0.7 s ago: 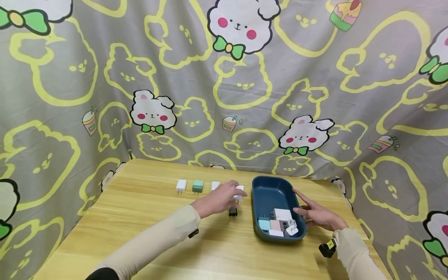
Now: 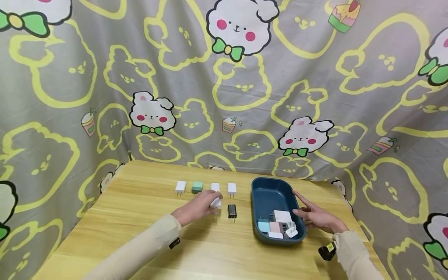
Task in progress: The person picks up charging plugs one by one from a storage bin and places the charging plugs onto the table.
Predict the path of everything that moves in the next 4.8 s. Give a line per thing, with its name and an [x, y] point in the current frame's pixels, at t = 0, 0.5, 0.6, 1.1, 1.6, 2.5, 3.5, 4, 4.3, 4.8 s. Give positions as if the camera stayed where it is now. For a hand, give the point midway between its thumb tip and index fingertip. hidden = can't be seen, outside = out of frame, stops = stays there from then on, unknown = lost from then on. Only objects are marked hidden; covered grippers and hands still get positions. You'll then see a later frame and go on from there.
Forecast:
white charging plug: [216, 202] [214, 208] stops
left hand: [221, 208] [218, 213] [218, 214] [218, 216] [217, 216] [217, 216] [260, 222] [267, 224] [271, 227] [272, 231]

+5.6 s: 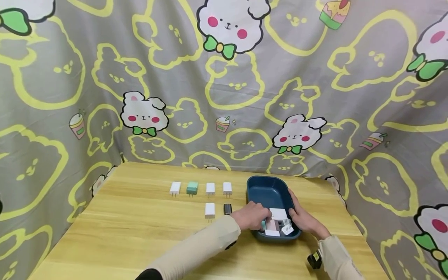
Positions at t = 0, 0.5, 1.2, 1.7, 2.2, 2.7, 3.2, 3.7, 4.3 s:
light blue charging plug: [263, 224] [263, 224] [265, 220] [269, 215] [265, 210] [257, 200] [246, 198] [231, 197] [211, 201]
left hand: [266, 228] [266, 226] [269, 223] [273, 218] [270, 213] [262, 200] [250, 199] [233, 196] [211, 199]

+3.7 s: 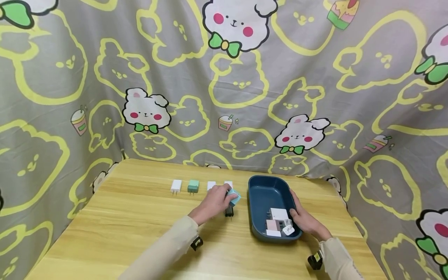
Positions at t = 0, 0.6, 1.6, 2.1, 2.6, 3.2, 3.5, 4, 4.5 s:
light blue charging plug: [234, 197] [213, 201] [190, 206] [190, 206] stops
left hand: [235, 196] [213, 198] [187, 208] [185, 207] [186, 206] [184, 203] [185, 203] [187, 196] [207, 192]

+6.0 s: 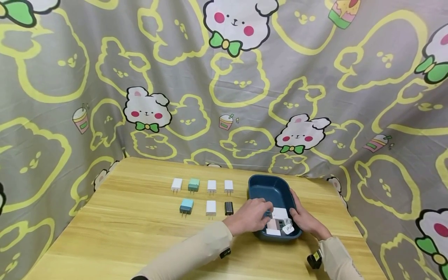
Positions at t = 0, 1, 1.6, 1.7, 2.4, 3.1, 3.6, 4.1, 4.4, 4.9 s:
white charging plug: [274, 232] hidden [276, 232] [276, 232] [272, 224] [266, 211] [253, 204] [236, 201] [225, 201] [203, 201]
left hand: [271, 217] [281, 238] [280, 237] [280, 237] [277, 230] [274, 215] [259, 206] [242, 203] [230, 202] [207, 202]

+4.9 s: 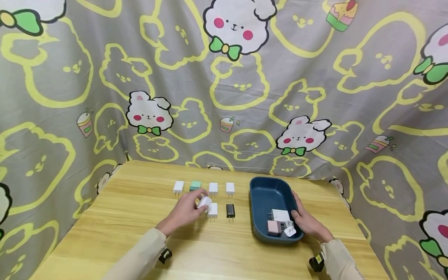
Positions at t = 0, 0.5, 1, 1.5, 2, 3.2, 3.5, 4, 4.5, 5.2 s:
white charging plug: [204, 203] [188, 201] [177, 202] [172, 205] [172, 206] stops
left hand: [208, 204] [191, 201] [178, 200] [173, 205] [170, 206] [169, 200] [183, 195] [222, 198] [258, 212] [276, 229]

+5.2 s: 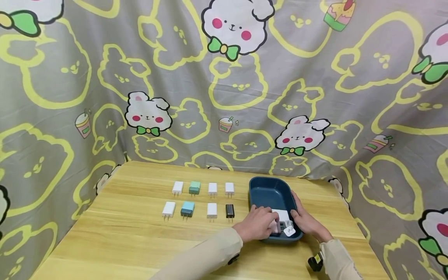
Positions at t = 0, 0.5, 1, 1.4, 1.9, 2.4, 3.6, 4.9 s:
pink charging plug: [274, 227] [275, 228] [274, 228] [275, 227] [274, 219] [271, 215] [261, 221] [238, 227]
left hand: [276, 229] [275, 232] [275, 230] [275, 229] [275, 222] [275, 218] [268, 234] [242, 236]

